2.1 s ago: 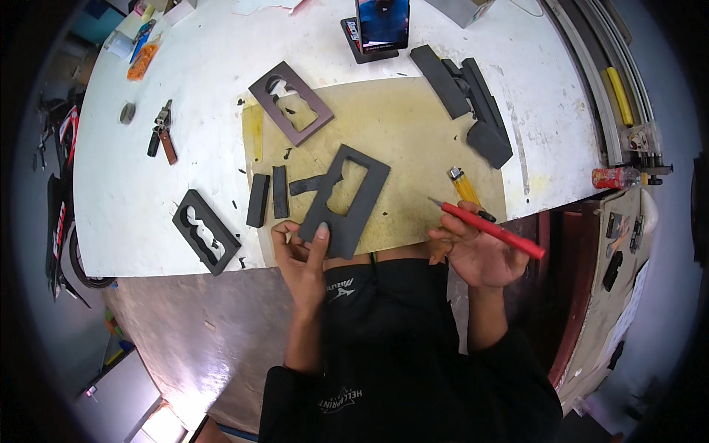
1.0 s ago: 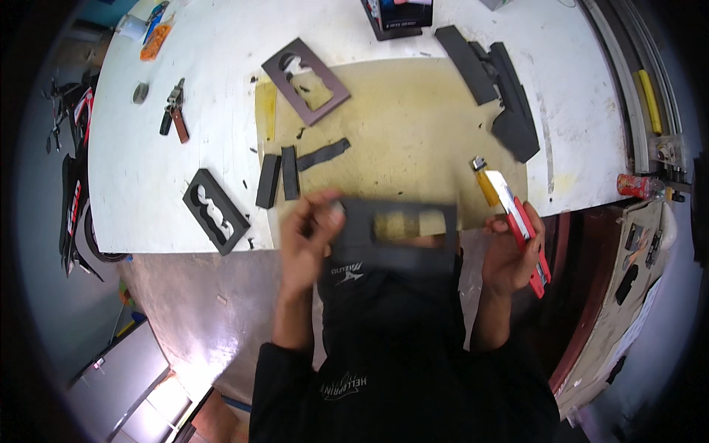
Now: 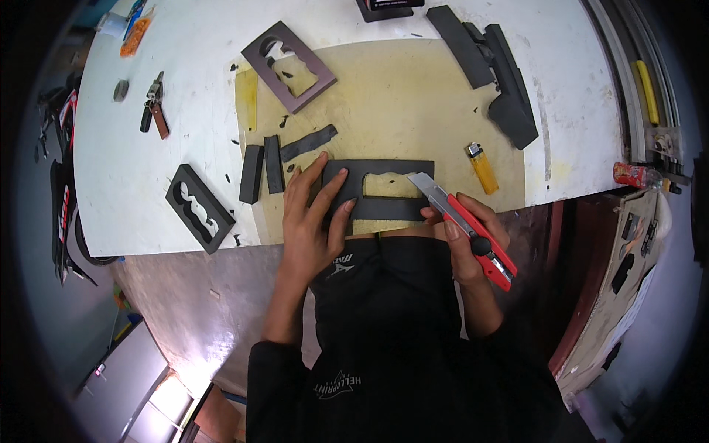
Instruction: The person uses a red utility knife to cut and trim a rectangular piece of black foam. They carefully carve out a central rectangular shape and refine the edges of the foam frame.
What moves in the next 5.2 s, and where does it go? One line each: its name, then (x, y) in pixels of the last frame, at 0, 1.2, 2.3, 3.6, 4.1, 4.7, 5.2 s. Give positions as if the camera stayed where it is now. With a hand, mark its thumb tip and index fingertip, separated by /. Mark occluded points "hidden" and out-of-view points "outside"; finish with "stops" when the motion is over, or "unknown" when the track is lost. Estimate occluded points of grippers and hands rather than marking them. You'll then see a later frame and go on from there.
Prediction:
black foam frame with rectangular cutout: (373, 199) (379, 196) (381, 198) (383, 199) (381, 199) (380, 190) (381, 187)
red utility knife: (471, 233) (396, 269) (410, 276) (449, 261) (461, 239) (458, 245) (459, 259)
left hand: (342, 202)/(343, 173) (355, 203)/(357, 176) (360, 205)/(359, 176) (359, 203)/(372, 177) (360, 199)/(373, 181) (382, 204)/(375, 179) (382, 203)/(374, 179)
right hand: (446, 225)/(457, 193) (380, 241)/(388, 220) (392, 248)/(384, 223) (420, 246)/(399, 226) (424, 237)/(404, 217) (427, 239)/(411, 221) (425, 248)/(416, 233)

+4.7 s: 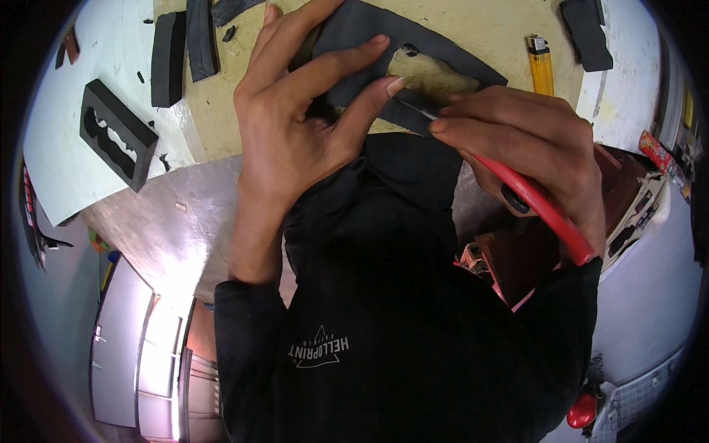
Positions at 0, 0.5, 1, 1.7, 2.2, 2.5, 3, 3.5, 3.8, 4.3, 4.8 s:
black foam frame with rectangular cutout: (385, 64) (390, 60) (387, 71) (390, 68) (390, 67) (389, 67) (388, 64) (387, 66) (388, 66) (364, 55) (370, 32)
red utility knife: (517, 184) (513, 205) (525, 206) (545, 185) (545, 203) (545, 204) (545, 220) (556, 223) (561, 218) (585, 195) (540, 207)
left hand: (387, 88)/(380, 46) (387, 86)/(379, 44) (380, 87)/(376, 43) (380, 82)/(381, 40) (381, 79)/(378, 40) (380, 76)/(381, 39) (373, 76)/(379, 37) (376, 84)/(375, 41) (378, 85)/(378, 41) (349, 72)/(314, 18) (435, 104)/(443, 68)
right hand: (462, 158)/(446, 126) (455, 170)/(450, 147) (465, 175)/(456, 152) (486, 174)/(477, 138) (494, 177)/(486, 146) (495, 177)/(488, 148) (496, 196)/(483, 164) (511, 198)/(490, 170) (511, 196)/(489, 163) (557, 178)/(568, 141) (511, 183)/(522, 152)

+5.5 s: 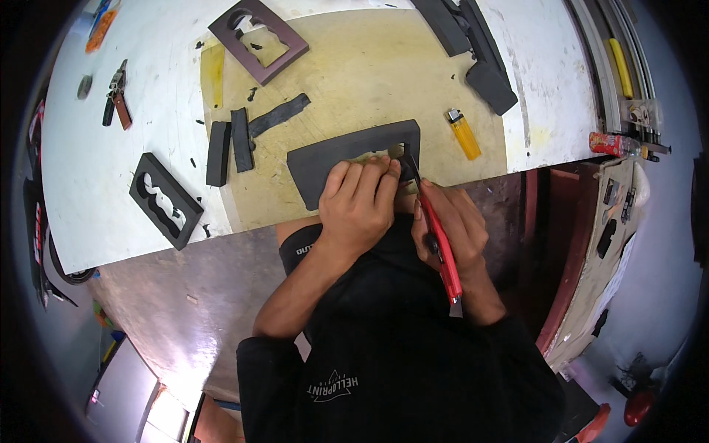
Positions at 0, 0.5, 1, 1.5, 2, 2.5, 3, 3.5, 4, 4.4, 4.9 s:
black foam frame with rectangular cutout: (346, 153) (348, 154) (350, 152) (353, 151) (351, 147) (355, 149) (349, 143) (351, 146) (366, 159) (385, 164) (390, 171)
red utility knife: (439, 237) (442, 225) (448, 222) (462, 225) (468, 228) (450, 217) (509, 235) (453, 215) (441, 185) (448, 161) (446, 185)
left hand: (389, 179)/(392, 163) (392, 174)/(390, 171) (393, 171)/(389, 168) (393, 173)/(394, 167) (392, 173)/(392, 169) (393, 173)/(391, 172) (394, 173)/(391, 163) (390, 183)/(386, 154) (371, 169)/(368, 131) (380, 176)/(378, 133) (369, 170)/(372, 138)
right hand: (421, 209)/(425, 181) (422, 205)/(418, 167) (425, 203)/(421, 163) (434, 206)/(427, 172) (441, 201)/(439, 169) (424, 190)/(416, 159) (469, 210)/(466, 179) (437, 182)/(446, 163) (416, 151)/(425, 131) (418, 130)/(424, 110) (418, 165)/(414, 139)

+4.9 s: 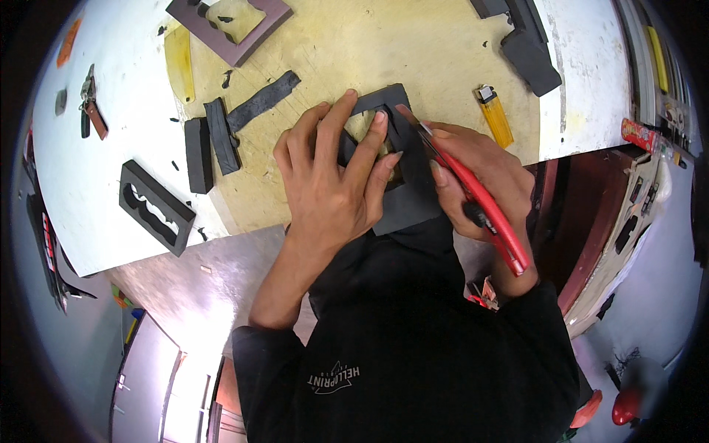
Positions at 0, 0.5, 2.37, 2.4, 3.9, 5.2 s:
red utility knife: (474, 193) (461, 189) (453, 196) (451, 198) (435, 216) (452, 208)
left hand: (379, 157)/(382, 120) (375, 152)/(384, 120) (372, 150)/(384, 119) (372, 150)/(384, 119) (380, 175)/(385, 148) (384, 171)/(386, 137)
right hand: (439, 161)/(438, 132) (427, 155)/(417, 129) (421, 161)/(412, 130) (421, 163)/(412, 131) (416, 176)/(411, 145) (420, 168)/(425, 139)

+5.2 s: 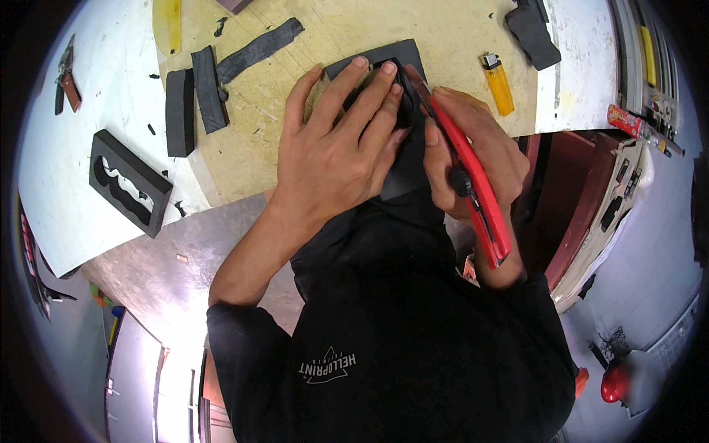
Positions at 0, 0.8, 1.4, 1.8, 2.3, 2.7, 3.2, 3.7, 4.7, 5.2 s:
black foam frame with rectangular cutout: (407, 122) (414, 123) (414, 123) (412, 125) (408, 128) (413, 129) (406, 125) (405, 124) (397, 112) (393, 113)
red utility knife: (468, 166) (492, 143) (485, 145) (479, 151) (462, 172) (488, 168) (479, 186) (468, 195) (476, 203) (473, 196)
left hand: (385, 132)/(391, 95) (392, 130)/(395, 94) (389, 128)/(396, 96) (388, 124)/(397, 95) (385, 121)/(395, 93) (387, 122)/(396, 92) (379, 123)/(392, 94) (381, 124)/(396, 92) (386, 168)/(408, 117) (380, 167)/(393, 121)
right hand: (432, 125)/(441, 94) (443, 114)/(423, 84) (447, 105)/(422, 78) (434, 112)/(423, 79) (429, 125)/(422, 97) (446, 131)/(434, 107) (440, 148)/(431, 112) (435, 164)/(431, 126) (454, 169)/(462, 144) (451, 163)/(461, 138)

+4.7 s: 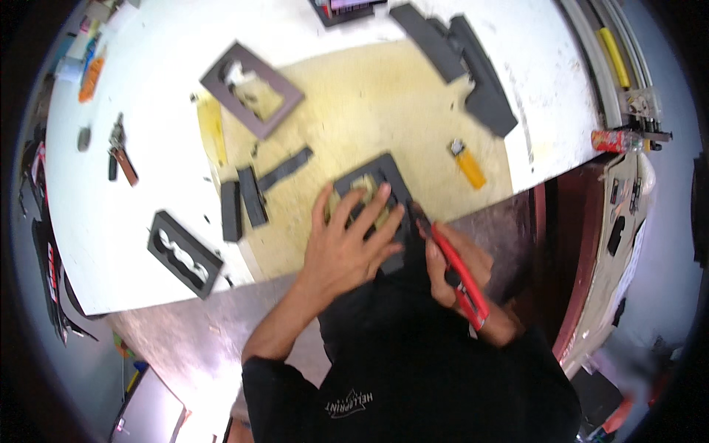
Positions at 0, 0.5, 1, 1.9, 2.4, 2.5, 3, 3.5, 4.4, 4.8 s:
black foam frame with rectangular cutout: (390, 205) (388, 206) (393, 210) (396, 207) (399, 212) (397, 212) (388, 204) (400, 208) (372, 189) (367, 189)
red utility knife: (454, 266) (453, 261) (447, 265) (444, 270) (458, 265) (456, 265) (457, 269) (464, 264) (468, 207) (470, 190)
left hand: (387, 249)/(397, 208) (383, 249)/(388, 212) (387, 244)/(387, 215) (390, 239)/(388, 215) (390, 238)/(389, 214) (389, 238)/(388, 214) (389, 240)/(390, 212) (403, 245)/(389, 204) (387, 233)/(379, 196) (388, 231)/(377, 193)
right hand: (434, 243)/(437, 223) (432, 238)/(437, 218) (428, 242)/(429, 222) (424, 244)/(415, 222) (431, 247)/(416, 220) (431, 247)/(416, 221) (435, 252)/(432, 224) (445, 243)/(459, 218) (441, 204)/(441, 177) (442, 198)/(437, 172)

